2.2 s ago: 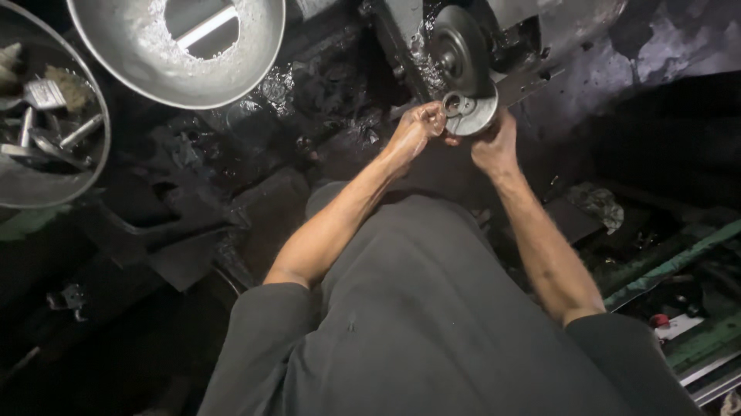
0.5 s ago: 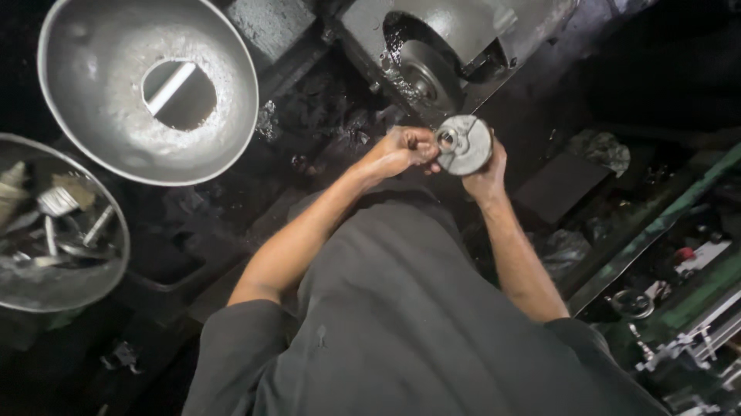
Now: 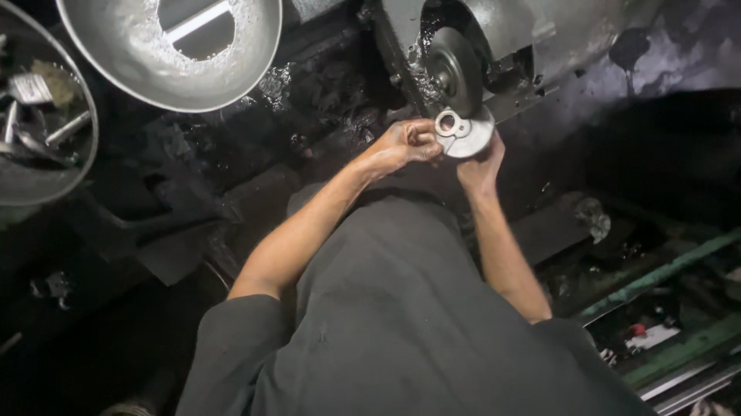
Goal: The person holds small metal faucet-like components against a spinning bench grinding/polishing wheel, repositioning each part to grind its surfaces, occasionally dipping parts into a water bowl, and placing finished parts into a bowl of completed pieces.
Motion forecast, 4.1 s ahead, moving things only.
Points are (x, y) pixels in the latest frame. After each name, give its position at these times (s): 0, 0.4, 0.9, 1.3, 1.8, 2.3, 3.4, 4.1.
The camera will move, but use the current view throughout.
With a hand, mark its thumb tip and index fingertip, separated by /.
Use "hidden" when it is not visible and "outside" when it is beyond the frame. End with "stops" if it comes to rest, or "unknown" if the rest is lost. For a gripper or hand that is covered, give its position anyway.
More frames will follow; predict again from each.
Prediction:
metal disc with splined shaft: (464, 132) (479, 121) (457, 147) (462, 147) (486, 124) (480, 122) (426, 124) (445, 115)
left hand: (441, 144)/(449, 137) (456, 124)/(455, 131) (434, 147)/(441, 144) (442, 141)/(446, 147) (462, 129)/(470, 108) (455, 126)/(463, 113) (406, 122)/(414, 129) (429, 120)/(422, 129)
right hand: (461, 140)/(475, 118) (468, 135)/(484, 101) (464, 147)/(462, 127) (455, 148)/(471, 133) (484, 125)/(496, 105) (483, 129)/(493, 109) (431, 132)/(412, 141) (450, 126)/(431, 136)

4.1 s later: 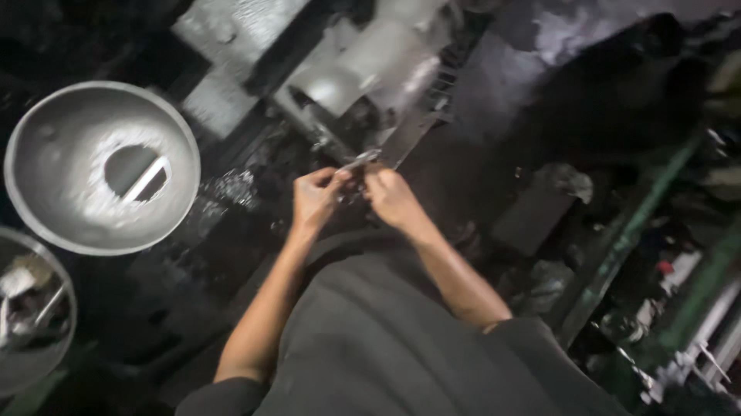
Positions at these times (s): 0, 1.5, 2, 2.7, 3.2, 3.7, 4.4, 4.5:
metal disc with splined shaft: (361, 162) (330, 181) (336, 176) (345, 182) (340, 175) (357, 179) (341, 178) (344, 176)
left hand: (348, 172)/(349, 180) (332, 192)/(329, 185) (340, 180)/(335, 174) (345, 193)/(342, 179) (343, 176)/(338, 170) (355, 190)/(348, 180) (342, 181)/(337, 179) (345, 179)/(339, 179)
right hand: (369, 169)/(361, 182) (344, 176)/(343, 200) (350, 176)/(356, 197) (360, 184)/(359, 205) (352, 175)/(356, 195) (366, 184)/(360, 198) (357, 179)/(357, 198) (361, 179)/(361, 197)

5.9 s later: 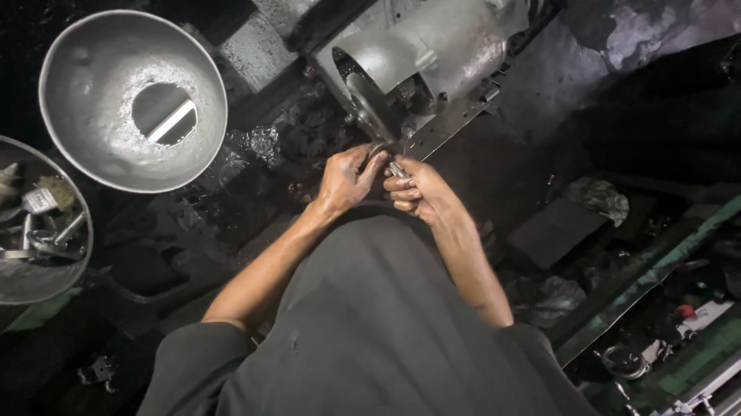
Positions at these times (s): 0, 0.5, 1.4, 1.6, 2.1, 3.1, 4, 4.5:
metal disc with splined shaft: (381, 154) (381, 166) (386, 154) (395, 164) (368, 152) (379, 167) (385, 150) (370, 155)
left hand: (382, 157)/(380, 152) (369, 189)/(371, 170) (385, 163)/(382, 156) (382, 179)/(384, 162) (365, 166)/(365, 155) (375, 182)/(374, 164) (386, 150)/(370, 152) (366, 178)/(363, 159)
right hand: (397, 158)/(392, 173) (397, 172)/(387, 196) (405, 159)/(396, 178) (410, 166)/(396, 188) (389, 158)/(381, 178) (397, 171)/(385, 188) (397, 157)/(405, 169) (391, 163)/(383, 181)

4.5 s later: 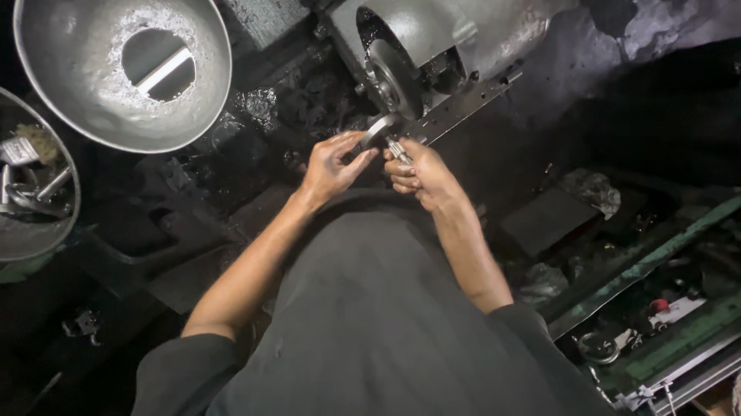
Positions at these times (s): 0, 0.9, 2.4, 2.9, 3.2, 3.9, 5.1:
metal disc with splined shaft: (381, 129) (395, 145) (384, 129) (423, 146) (421, 157) (427, 126) (401, 109)
left hand: (375, 154)/(373, 134) (386, 166)/(385, 143) (384, 141)/(376, 141) (414, 146)/(404, 151) (412, 154)/(422, 149) (409, 120)/(419, 120) (383, 90)/(398, 96)
right hand: (402, 140)/(392, 158) (412, 149)/(398, 168) (409, 135)/(399, 157) (440, 157)/(436, 183) (433, 162)/(434, 150) (437, 126)/(438, 111) (411, 116)/(413, 91)

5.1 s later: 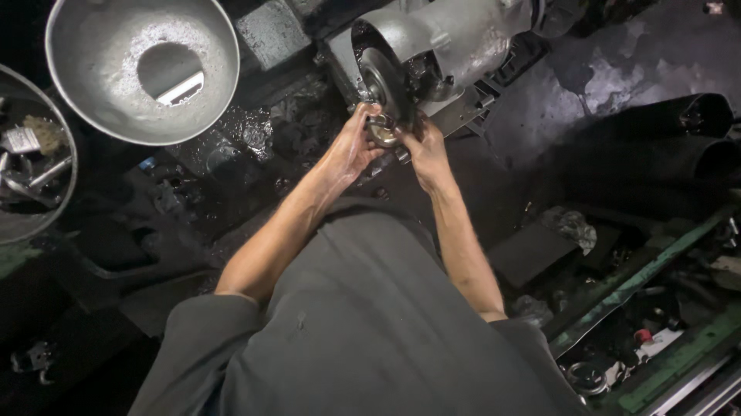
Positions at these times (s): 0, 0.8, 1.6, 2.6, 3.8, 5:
metal disc with splined shaft: (389, 126) (388, 141) (400, 134) (391, 132) (387, 144) (409, 147)
left hand: (373, 106)/(386, 114) (369, 116)/(390, 127) (382, 111)/(401, 126) (378, 108)/(399, 123) (372, 129)/(389, 139) (400, 145)/(405, 137)
right hand: (398, 133)/(400, 112) (396, 144)/(395, 129) (405, 147)/(407, 132) (402, 144)/(410, 114) (393, 155)/(400, 131) (415, 146)/(421, 130)

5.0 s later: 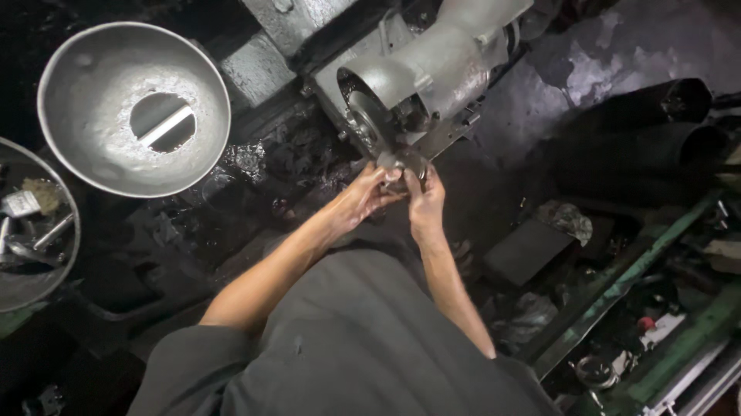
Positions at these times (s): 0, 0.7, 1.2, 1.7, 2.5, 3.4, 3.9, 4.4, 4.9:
metal disc with splined shaft: (401, 171) (388, 162) (383, 160) (380, 151) (382, 166) (399, 170) (379, 155) stops
left hand: (392, 171)/(396, 161) (370, 152)/(388, 158) (370, 145)/(382, 149) (366, 136)/(379, 148) (367, 156)/(383, 164) (374, 162)/(394, 163) (358, 141)/(384, 149) (361, 141)/(381, 153) (365, 145)/(381, 152)
right hand: (407, 170)/(411, 153) (394, 161)/(395, 148) (388, 165)/(390, 146) (386, 167)/(387, 145) (389, 181)/(392, 155) (402, 181)/(402, 159) (386, 163)/(387, 144) (385, 166)/(387, 150) (386, 166)/(387, 150)

